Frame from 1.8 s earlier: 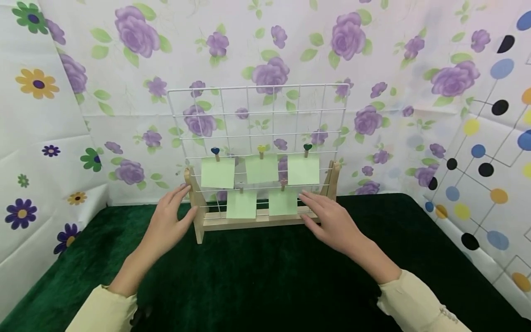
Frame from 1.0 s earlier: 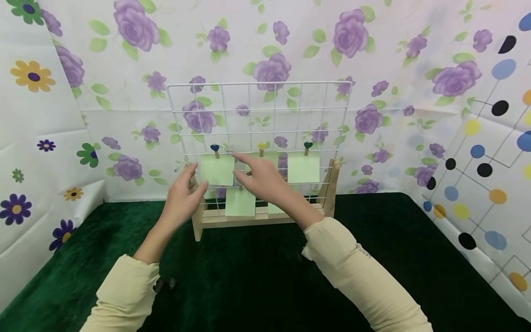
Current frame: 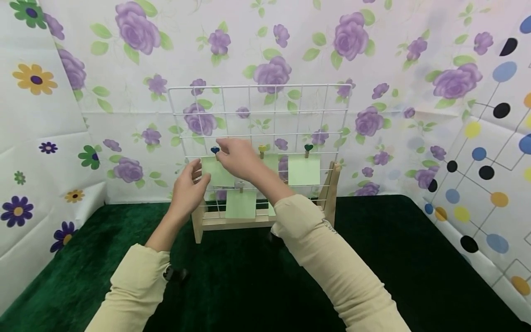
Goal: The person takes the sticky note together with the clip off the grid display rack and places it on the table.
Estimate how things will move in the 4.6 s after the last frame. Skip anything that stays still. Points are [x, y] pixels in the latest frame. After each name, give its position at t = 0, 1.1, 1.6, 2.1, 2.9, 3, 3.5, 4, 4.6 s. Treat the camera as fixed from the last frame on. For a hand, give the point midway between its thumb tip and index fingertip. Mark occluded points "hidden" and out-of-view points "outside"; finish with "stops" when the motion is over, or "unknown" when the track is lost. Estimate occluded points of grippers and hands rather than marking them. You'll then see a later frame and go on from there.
light green sticky note: [217, 172] [219, 173] [219, 173] [220, 174] [218, 177] [217, 178] [216, 193] [209, 211] [198, 228]
wooden clip with blue heart: [216, 152] [216, 151] [216, 151] [216, 152] [214, 145] [215, 147] [225, 173] [249, 200] [293, 218]
left hand: [203, 165] [204, 162] [203, 162] [203, 162] [202, 165] [201, 166] [198, 180] [192, 197] [183, 212]
right hand: [215, 147] [210, 150] [211, 151] [211, 151] [209, 145] [209, 145] [220, 169] [243, 198] [285, 213]

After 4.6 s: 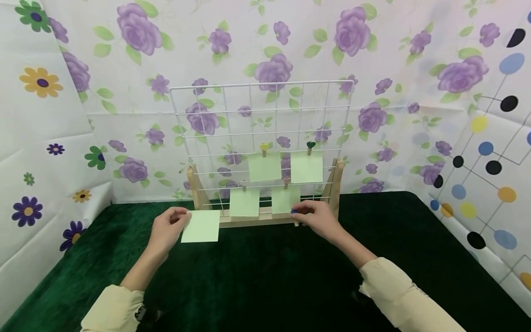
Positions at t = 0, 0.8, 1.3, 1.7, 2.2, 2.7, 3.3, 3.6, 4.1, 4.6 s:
light green sticky note: [202, 226] [186, 248] [176, 255] [168, 261] [170, 263] [168, 264] [160, 275] stops
wooden clip with blue heart: [295, 216] [341, 230] [352, 235] stops
left hand: [188, 211] [175, 229] [166, 234] [159, 243] [160, 244] [159, 241] [170, 220] [190, 205] [224, 184] [239, 167]
right hand: [288, 211] [331, 222] [344, 226] [344, 230] [343, 231] [344, 227] [341, 205] [330, 201] [306, 178] [282, 159]

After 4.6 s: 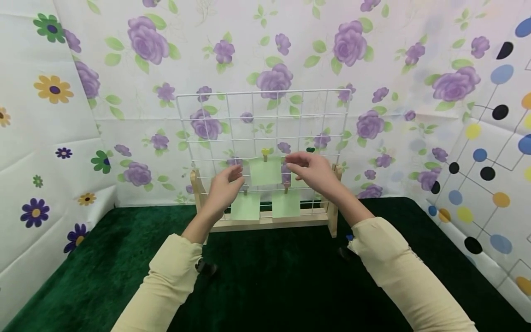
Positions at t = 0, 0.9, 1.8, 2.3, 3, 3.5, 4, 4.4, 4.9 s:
light green sticky note: [265, 172] [267, 174] [266, 173] [266, 173] [266, 173] [266, 177] [260, 186] [251, 202] [234, 219]
wooden clip with yellow heart: [265, 154] [265, 154] [264, 154] [264, 154] [265, 152] [270, 153] [275, 167] [285, 182] [304, 199]
left hand: [241, 171] [249, 166] [254, 170] [252, 168] [252, 169] [252, 176] [242, 181] [235, 193] [217, 209]
right hand: [282, 163] [262, 149] [259, 151] [259, 155] [259, 154] [265, 154] [268, 167] [278, 181] [296, 196]

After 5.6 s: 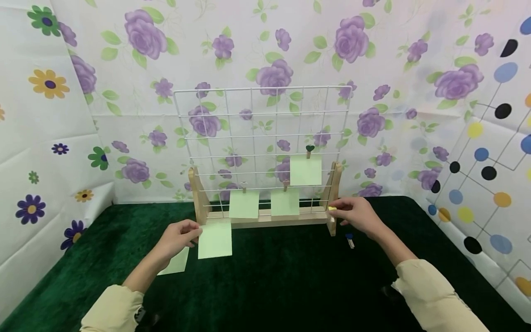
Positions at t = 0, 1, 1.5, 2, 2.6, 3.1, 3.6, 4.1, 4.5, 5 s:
light green sticky note: [215, 240] [204, 254] [207, 254] [208, 255] [201, 257] stops
wooden clip with yellow heart: [332, 213] [361, 237] [359, 239] stops
left hand: [201, 228] [191, 240] [191, 242] [191, 239] [187, 230] [198, 218] [228, 200] [258, 180] [276, 169] [288, 163]
right hand: [325, 208] [352, 230] [350, 233] [350, 233] [354, 217] [350, 191] [335, 170] [320, 155] [312, 147] [305, 146]

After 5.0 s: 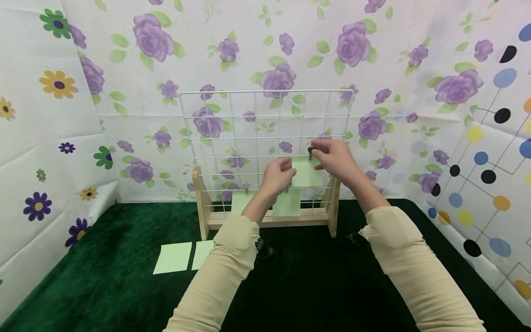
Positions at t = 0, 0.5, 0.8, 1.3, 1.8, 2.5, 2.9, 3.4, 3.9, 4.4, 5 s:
light green sticky note: [307, 172] [308, 173] [308, 173] [308, 173] [309, 173] [306, 180] [305, 182] [299, 183] [292, 189] [281, 210] [264, 233]
wooden clip with green heart: [310, 152] [310, 152] [310, 152] [309, 152] [309, 152] [310, 151] [310, 150] [311, 147] [316, 163] [322, 184] [335, 202]
left hand: [290, 164] [292, 166] [293, 166] [292, 165] [291, 163] [289, 171] [288, 173] [281, 173] [276, 179] [266, 194] [249, 217]
right hand: [307, 148] [305, 148] [304, 150] [303, 151] [304, 152] [304, 151] [304, 150] [307, 146] [310, 160] [316, 179] [329, 195]

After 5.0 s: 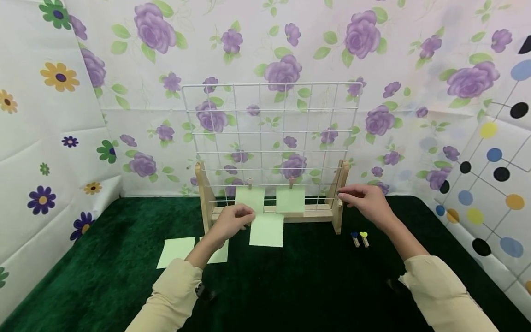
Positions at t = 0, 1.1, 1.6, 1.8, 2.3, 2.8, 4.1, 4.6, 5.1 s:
light green sticky note: [267, 230] [246, 243] stops
wooden clip with green heart: [340, 199] [372, 232] [374, 237] [373, 238] [373, 237] [373, 239] hidden [373, 238] [373, 238]
left hand: [252, 213] [230, 230] [230, 231] [229, 232] [230, 232] [230, 231] [227, 202] [233, 195] [235, 192]
right hand: [334, 192] [363, 223] [365, 230] [365, 231] [364, 232] [365, 230] [313, 209] [278, 190] [253, 179]

